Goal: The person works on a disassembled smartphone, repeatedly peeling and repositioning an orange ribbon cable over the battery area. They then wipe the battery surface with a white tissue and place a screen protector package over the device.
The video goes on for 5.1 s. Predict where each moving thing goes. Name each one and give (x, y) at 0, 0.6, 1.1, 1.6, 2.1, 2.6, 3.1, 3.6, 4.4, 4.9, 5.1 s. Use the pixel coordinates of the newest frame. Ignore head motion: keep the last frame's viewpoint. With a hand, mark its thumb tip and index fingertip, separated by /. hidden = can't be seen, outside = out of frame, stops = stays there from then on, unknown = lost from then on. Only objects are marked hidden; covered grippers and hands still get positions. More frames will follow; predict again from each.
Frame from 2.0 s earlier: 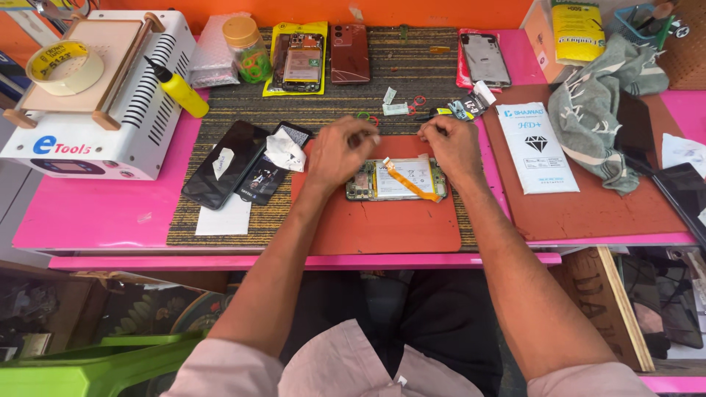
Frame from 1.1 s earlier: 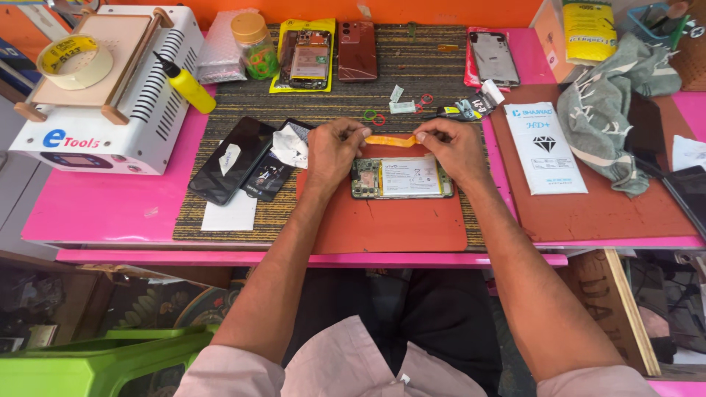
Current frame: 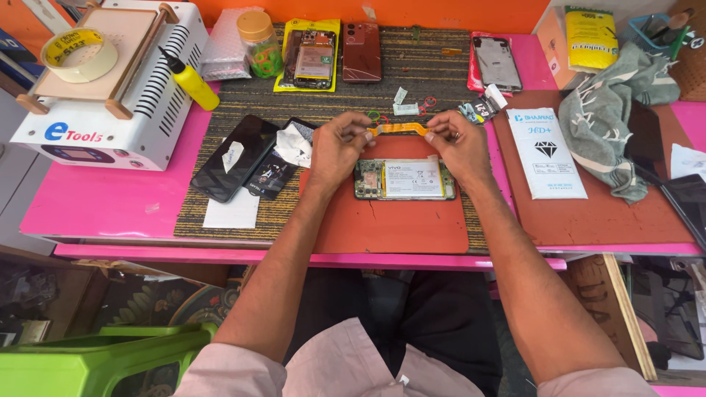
orange ribbon cable: (399, 128) (399, 130) (399, 130) (399, 130) (397, 128) (399, 130) (398, 131) (398, 132) (400, 141) (410, 163) (409, 163)
left hand: (369, 136)/(371, 123) (364, 137)/(369, 127) (370, 140)/(369, 125) (369, 139)/(368, 125) (364, 137)/(368, 124) (364, 140)/(367, 127) (363, 138)/(369, 125) (365, 139)/(369, 126) (374, 136)/(371, 141) (381, 160)/(381, 159) (380, 161)/(384, 156)
right hand: (427, 136)/(428, 126) (426, 137)/(425, 129) (423, 143)/(425, 130) (422, 143)/(425, 130) (423, 144)/(426, 130) (423, 143)/(426, 131) (422, 144)/(426, 132) (422, 145)/(425, 134) (430, 137)/(428, 136) (437, 156)/(436, 149) (437, 155)/(435, 149)

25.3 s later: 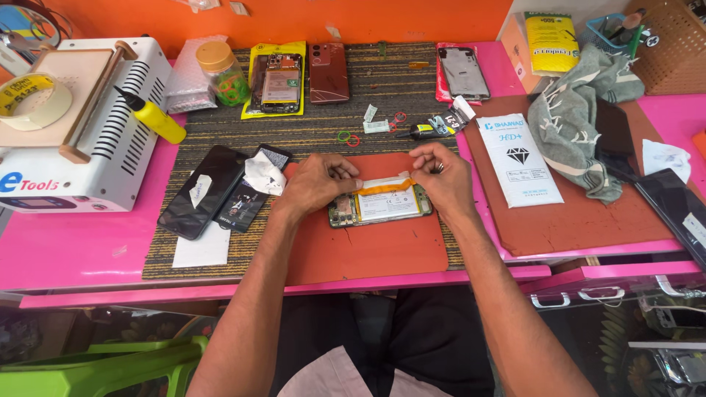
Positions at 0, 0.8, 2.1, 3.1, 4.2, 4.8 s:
phone with dark front and light blue back: (249, 196) (249, 196) (249, 196) (249, 196) (216, 175) (160, 181)
crumpled white tissue: (265, 174) (265, 174) (265, 174) (265, 174) (174, 166) hidden
left hand: (360, 187)/(354, 178) (359, 194)/(350, 180) (359, 190)/(353, 181) (338, 174)/(336, 158) (194, 166)/(187, 150) (181, 188)/(172, 194)

